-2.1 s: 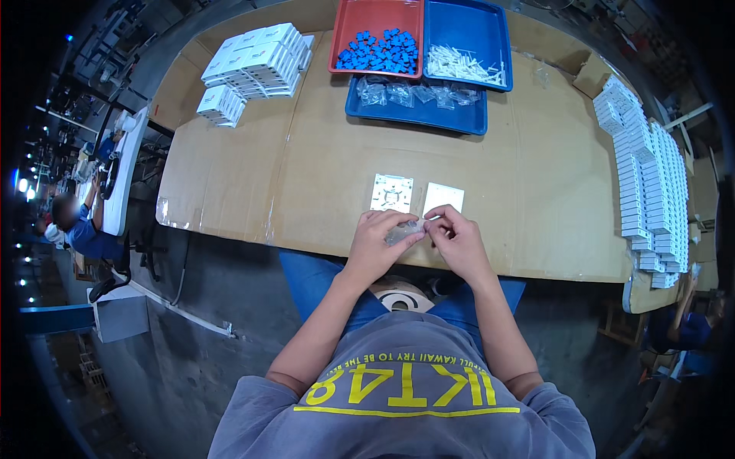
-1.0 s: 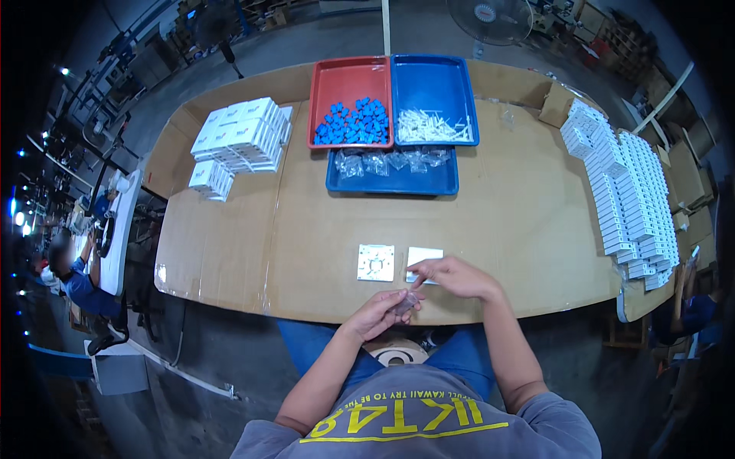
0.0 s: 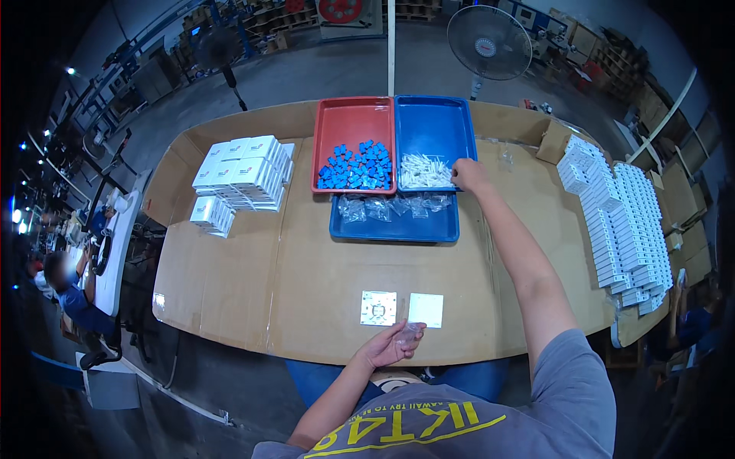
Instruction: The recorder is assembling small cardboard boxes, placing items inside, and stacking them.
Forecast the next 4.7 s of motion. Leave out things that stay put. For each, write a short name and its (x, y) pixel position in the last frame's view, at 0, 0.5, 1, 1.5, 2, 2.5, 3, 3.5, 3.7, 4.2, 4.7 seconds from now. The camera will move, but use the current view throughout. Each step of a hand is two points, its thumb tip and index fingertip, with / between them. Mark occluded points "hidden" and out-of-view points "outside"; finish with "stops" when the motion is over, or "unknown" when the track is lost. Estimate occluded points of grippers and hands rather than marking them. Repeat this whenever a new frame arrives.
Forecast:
small white plastic peg: hidden (473, 165) (428, 318) (415, 322) hidden hidden hidden hidden hidden hidden hidden
small white plastic peg: hidden hidden hidden hidden hidden hidden hidden hidden hidden (450, 199) (425, 322)
right hand: (457, 180)/(457, 178) (471, 160)/(470, 159) (427, 320)/(426, 314) (419, 326)/(415, 328) (406, 331)/(404, 334) (404, 335)/(404, 336) (436, 191)/(433, 189) (418, 156)/(412, 152) (422, 157)/(415, 155) (450, 197)/(448, 193) (431, 323)/(430, 319)

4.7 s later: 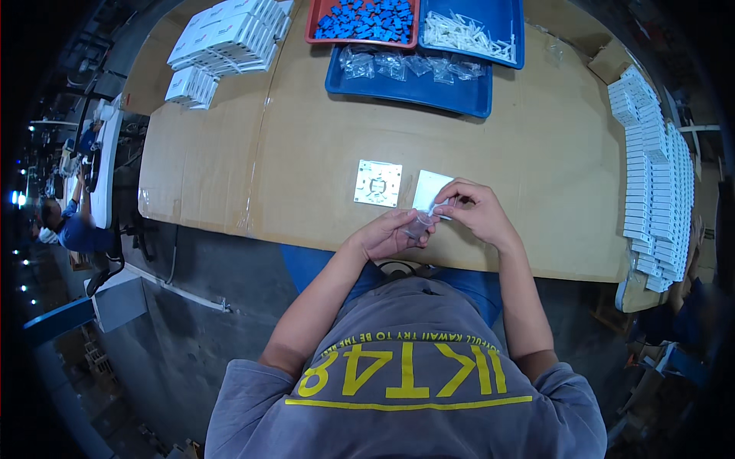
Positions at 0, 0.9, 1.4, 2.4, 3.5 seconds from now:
right hand: (441, 211)/(441, 205) (421, 214)/(421, 222) (457, 149)/(451, 150) (499, 48)/(493, 48) (528, 12)/(524, 5)

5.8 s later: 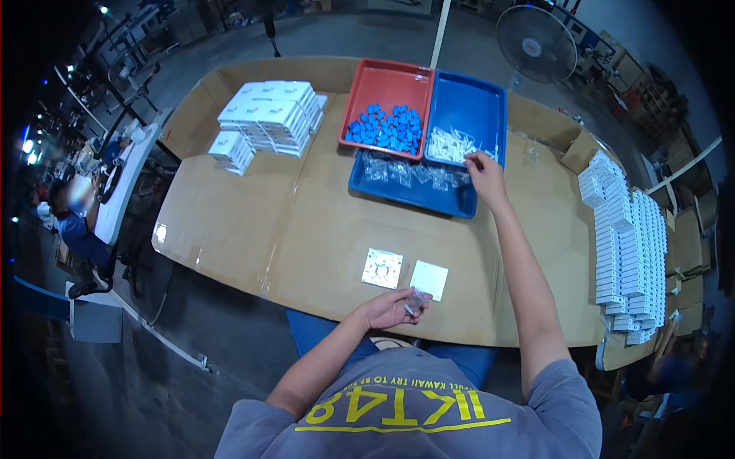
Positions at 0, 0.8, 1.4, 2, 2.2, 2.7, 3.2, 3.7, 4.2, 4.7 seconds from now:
small clear plastic bag: (415, 302) (417, 301) (415, 300) (413, 304) (414, 304) (422, 295) (417, 307) (407, 309) (414, 303) (413, 318)
small white plastic peg: hidden (461, 120) (440, 280) (419, 291) hidden hidden hidden hidden hidden hidden
left hand: (411, 288)/(430, 298) (413, 287)/(431, 298) (408, 284)/(429, 294) (410, 291)/(425, 299) (411, 292)/(426, 297) (418, 286)/(439, 288) (421, 294)/(435, 295) (403, 298)/(423, 300) (407, 292)/(427, 293) (407, 306)/(428, 310)
right hand: (468, 160)/(466, 158) (463, 125)/(462, 117) (444, 278)/(445, 273) (423, 298)/(420, 293) (422, 298)/(416, 299) (430, 283)/(424, 285) (422, 295)/(413, 299) (480, 173)/(477, 171) (478, 152)/(485, 147) (509, 159)/(505, 152)

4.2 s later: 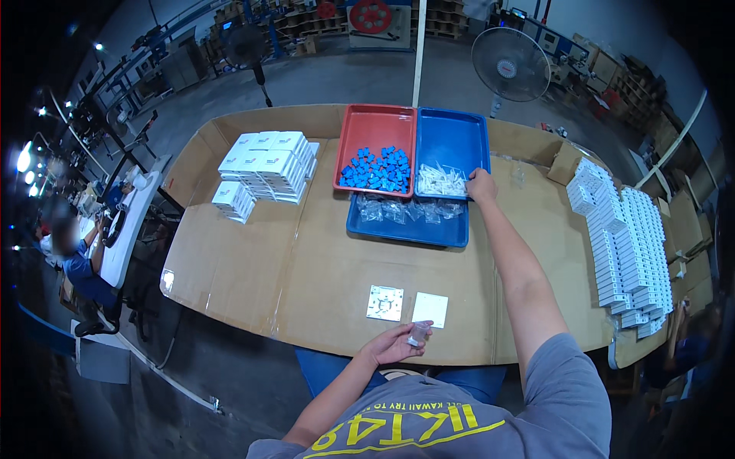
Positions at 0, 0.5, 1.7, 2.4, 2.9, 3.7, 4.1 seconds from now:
small clear plastic bag: (419, 334) (419, 347) (414, 339) (411, 347) (402, 339) stops
small white plastic peg: hidden (487, 183) (418, 331) hidden hidden hidden hidden
left hand: (412, 324)/(431, 323) (412, 336)/(433, 339) (408, 328)/(424, 332) (405, 346)/(419, 349) (394, 337)/(397, 331) stops
right hand: (467, 183)/(473, 177) (492, 187)/(488, 181) (426, 331)/(422, 328) (417, 345)/(417, 337) (410, 337)/(413, 324) (415, 335)/(414, 330) (416, 335)/(415, 331)

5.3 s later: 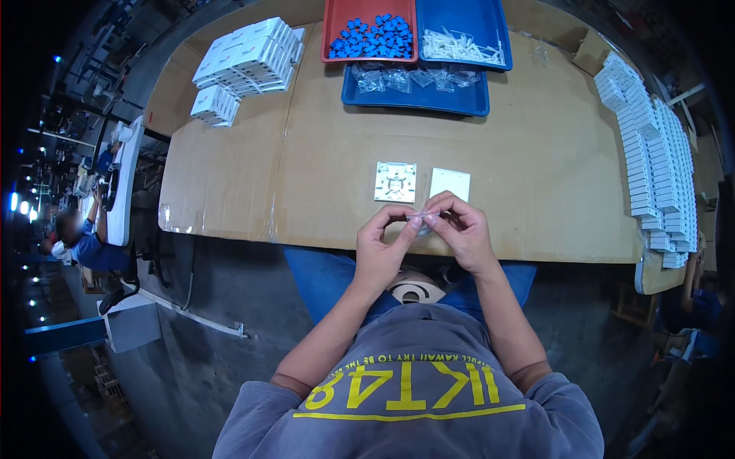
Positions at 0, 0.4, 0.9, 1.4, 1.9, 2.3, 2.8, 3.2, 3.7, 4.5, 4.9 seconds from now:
left hand: (417, 222)/(415, 217) (417, 221)/(418, 219) (411, 210)/(420, 210) (411, 218)/(413, 212) (412, 224)/(412, 215) (416, 230)/(416, 224) (413, 225)/(409, 218) (409, 222)/(405, 204) (409, 222)/(405, 206) (407, 223)/(409, 211) (402, 219)/(406, 212)

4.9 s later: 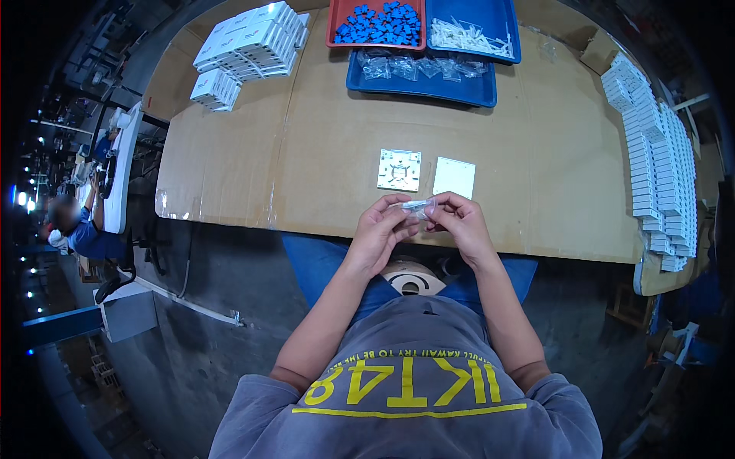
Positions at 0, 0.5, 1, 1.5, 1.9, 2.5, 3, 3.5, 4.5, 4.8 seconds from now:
small clear plastic bag: (417, 210) (410, 205) (400, 174) (400, 169) (401, 171) (401, 174) (402, 175) (408, 177) stops
small blue plastic part: hidden hidden hidden hidden hidden hidden hidden hidden outside (451, 14)
left hand: (406, 208)/(409, 201) (396, 203)/(405, 198) (392, 174)/(392, 165) (394, 171)/(390, 165) (390, 172)/(389, 166) (395, 194)/(392, 179) (398, 195)/(395, 178) (405, 199)/(390, 152) (407, 198)/(394, 159) (404, 199)/(393, 160)
right hand: (429, 210)/(427, 206) (431, 206)/(423, 199) (418, 178)/(409, 170) (413, 172)/(410, 165) (413, 177)/(414, 173) (418, 176)/(419, 174) (418, 185)/(415, 178) (436, 108)/(432, 101) (417, 4)/outside (456, 25)/(463, 23)

